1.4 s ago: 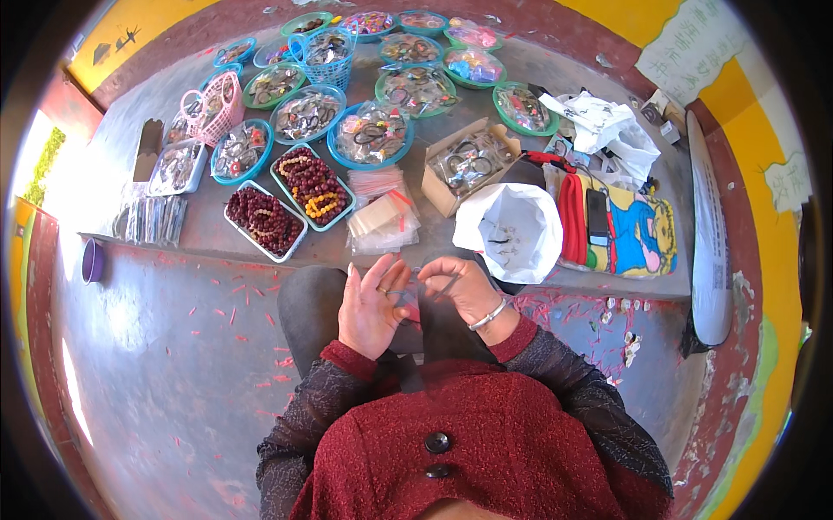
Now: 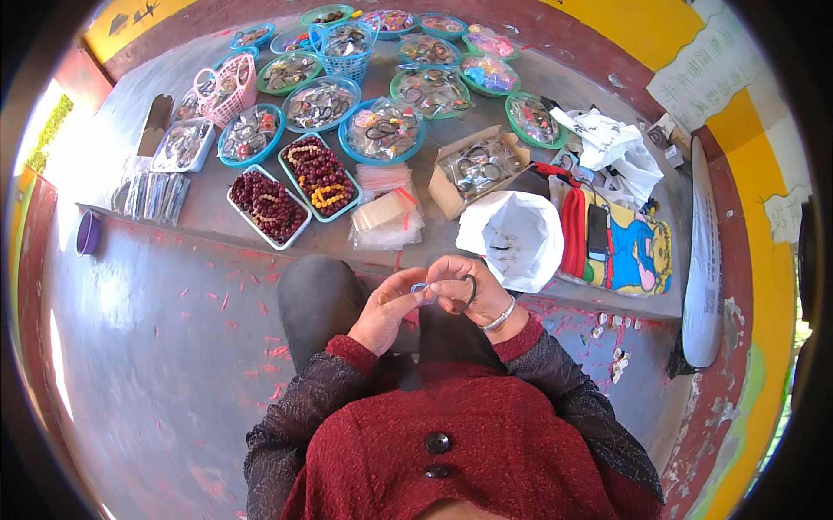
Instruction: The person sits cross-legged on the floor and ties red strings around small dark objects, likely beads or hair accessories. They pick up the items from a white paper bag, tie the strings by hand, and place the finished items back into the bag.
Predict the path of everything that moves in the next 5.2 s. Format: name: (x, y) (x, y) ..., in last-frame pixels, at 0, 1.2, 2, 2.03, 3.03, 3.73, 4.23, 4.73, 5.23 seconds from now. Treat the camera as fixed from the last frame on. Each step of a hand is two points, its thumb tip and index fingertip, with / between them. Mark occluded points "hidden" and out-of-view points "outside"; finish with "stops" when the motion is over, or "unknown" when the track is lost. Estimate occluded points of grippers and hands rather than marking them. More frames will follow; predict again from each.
dark hair tie with a small charm: (466, 291) (426, 310) (448, 308) (448, 308) (515, 253) (501, 247) (532, 258) (517, 302) (522, 273)
left hand: (420, 293)/(424, 272) (404, 309)/(404, 303) (410, 295)/(413, 289) (411, 295)/(415, 288) (411, 270)/(418, 271) (420, 277)/(426, 279) (436, 280)/(439, 280) (433, 286)/(438, 285) (438, 292)/(442, 294)
right hand: (436, 284)/(432, 280) (416, 309)/(416, 307) (432, 301)/(422, 300) (434, 301)/(423, 300) (516, 252)/(513, 250) (507, 239)/(507, 240) (513, 252)/(510, 252) (504, 297)/(505, 298) (524, 266)/(520, 266)

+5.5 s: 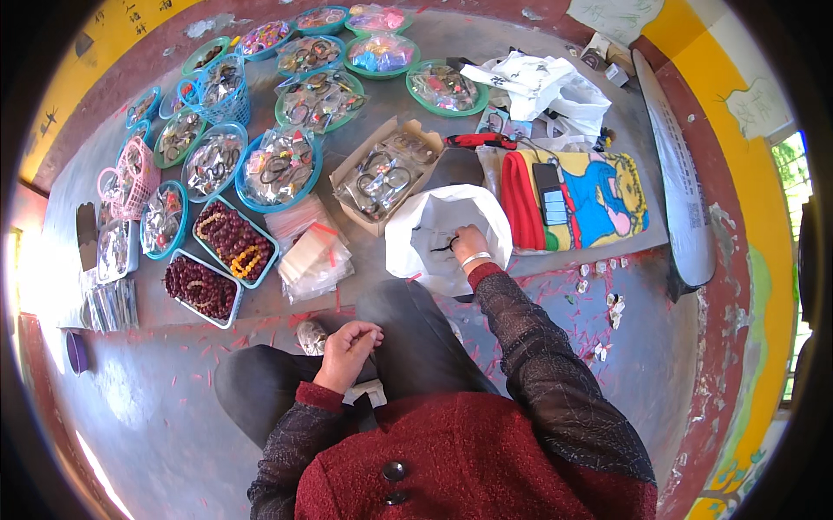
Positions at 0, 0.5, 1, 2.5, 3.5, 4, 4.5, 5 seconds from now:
dark hair tie with a small charm: (453, 243) (461, 242) (506, 268) (407, 348) (386, 334) (380, 336) stops
left hand: (373, 334)/(378, 332) (377, 334)/(382, 331) (376, 334)/(380, 332) (372, 335)/(385, 332) (310, 277)/(301, 271) (326, 272)/(319, 264) (318, 271)/(317, 266) (314, 258)/(310, 262)
right hand: (458, 239)/(456, 236) (455, 238)/(454, 234) (488, 259)/(478, 256) (387, 346)/(387, 336) (362, 333)/(362, 327) stops

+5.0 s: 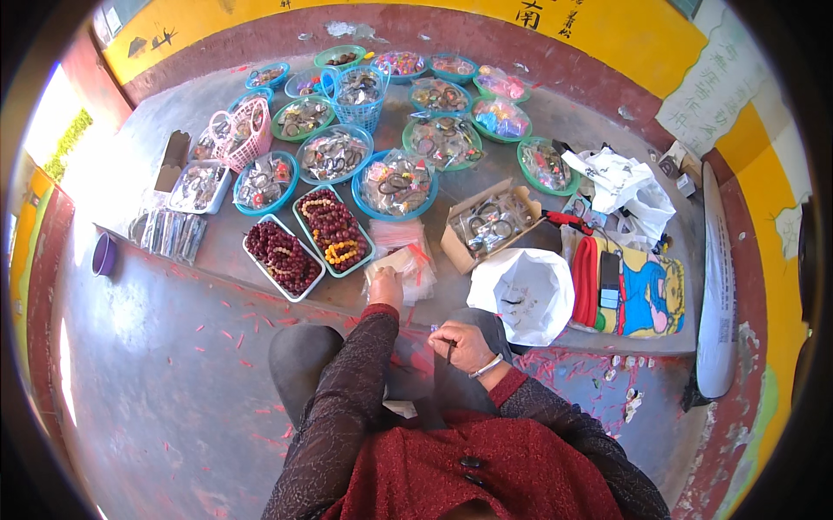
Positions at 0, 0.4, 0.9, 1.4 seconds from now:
dark hair tie with a small charm: (449, 350) (456, 341) (477, 348) (489, 353)
small clear plastic packet: (397, 273) (409, 270) (419, 353) (434, 347)
left hand: (399, 273)/(393, 276) (400, 262)/(400, 263) (400, 344)/(406, 343) (412, 353)/(419, 345)
right hand: (432, 343)/(433, 340) (436, 332)/(434, 332) (468, 327)/(439, 331) (461, 339)/(452, 340)

